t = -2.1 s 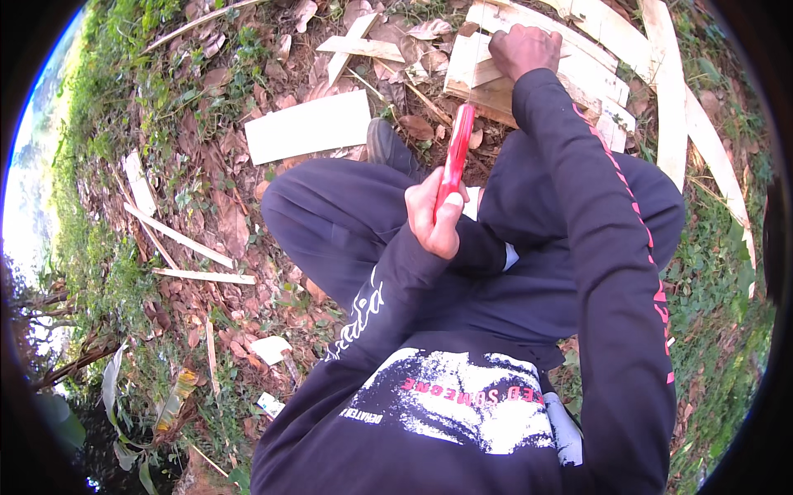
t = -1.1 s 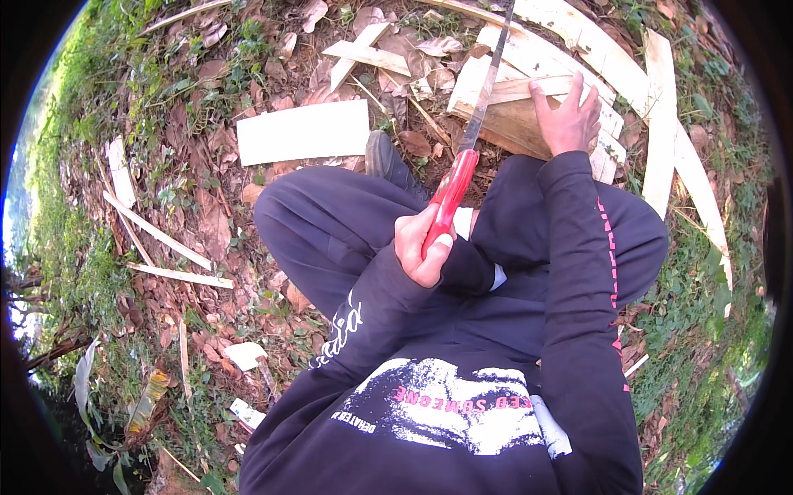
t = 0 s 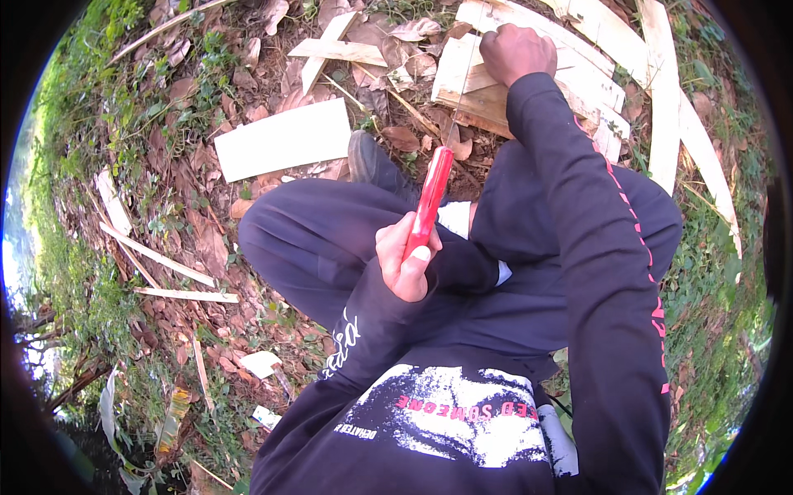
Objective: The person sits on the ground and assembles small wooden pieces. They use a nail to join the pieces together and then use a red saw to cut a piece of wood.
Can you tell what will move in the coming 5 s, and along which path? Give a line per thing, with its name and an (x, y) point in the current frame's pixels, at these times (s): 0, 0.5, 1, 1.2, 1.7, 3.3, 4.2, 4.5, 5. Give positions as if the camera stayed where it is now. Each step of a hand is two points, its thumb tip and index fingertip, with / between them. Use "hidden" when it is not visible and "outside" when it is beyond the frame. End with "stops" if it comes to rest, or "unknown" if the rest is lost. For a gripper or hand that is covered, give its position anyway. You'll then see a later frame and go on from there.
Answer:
red-handled hand saw: (441, 161) (438, 167) (439, 171) (439, 170) (441, 171) (454, 187) (450, 156) (460, 132) (439, 157)
left hand: (428, 253)/(436, 236) (425, 257)/(432, 247) (426, 263)/(429, 248) (425, 263)/(429, 248) (427, 267)/(431, 243) (429, 268)/(431, 240) (429, 245)/(436, 222) (439, 220)/(446, 198) (424, 250)/(430, 232)
right hand: (494, 35)/(502, 44) (491, 36)/(497, 45) (515, 40)/(527, 50) (518, 40)/(528, 49) (522, 39)/(533, 48) (534, 36)/(544, 40) (527, 39)/(539, 48) stops

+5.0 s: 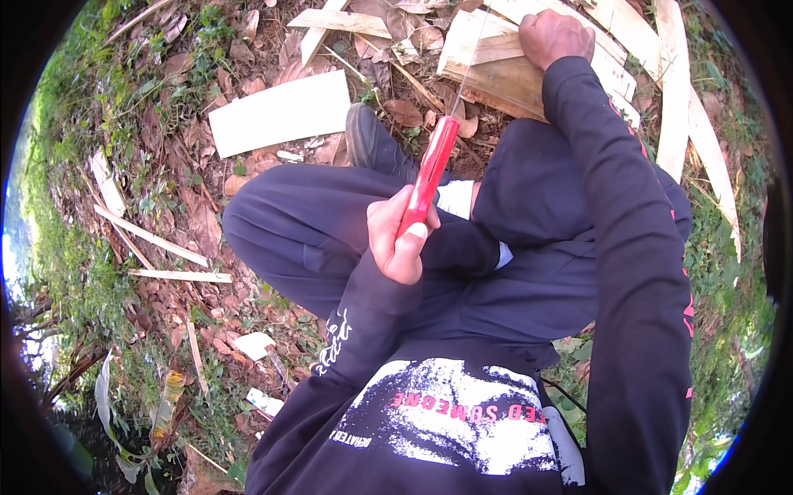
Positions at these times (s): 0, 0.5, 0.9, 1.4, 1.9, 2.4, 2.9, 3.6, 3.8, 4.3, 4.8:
red-handled hand saw: (445, 131) (449, 130) (457, 117) (452, 134) (451, 147) (469, 111) (467, 72) (448, 136) (465, 97) (440, 149) (453, 110)
left hand: (426, 229)/(432, 210) (428, 227)/(436, 208) (438, 216)/(445, 180) (430, 229)/(439, 200) (429, 242)/(438, 211) (447, 205)/(455, 183) (451, 160)/(457, 157) (431, 226)/(441, 202) (446, 190)/(455, 172) (422, 241)/(427, 226) (436, 206)/(441, 191)

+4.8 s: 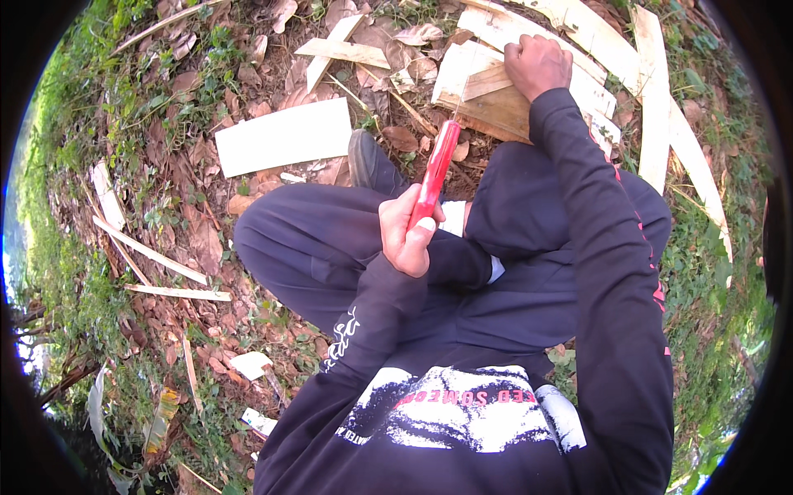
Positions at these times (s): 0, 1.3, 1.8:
left hand: (433, 221)/(437, 209) (428, 161)/(431, 202) (422, 165)/(419, 208)
right hand: (512, 47)/(522, 52) (502, 48)/(503, 67) (502, 49)/(504, 66)

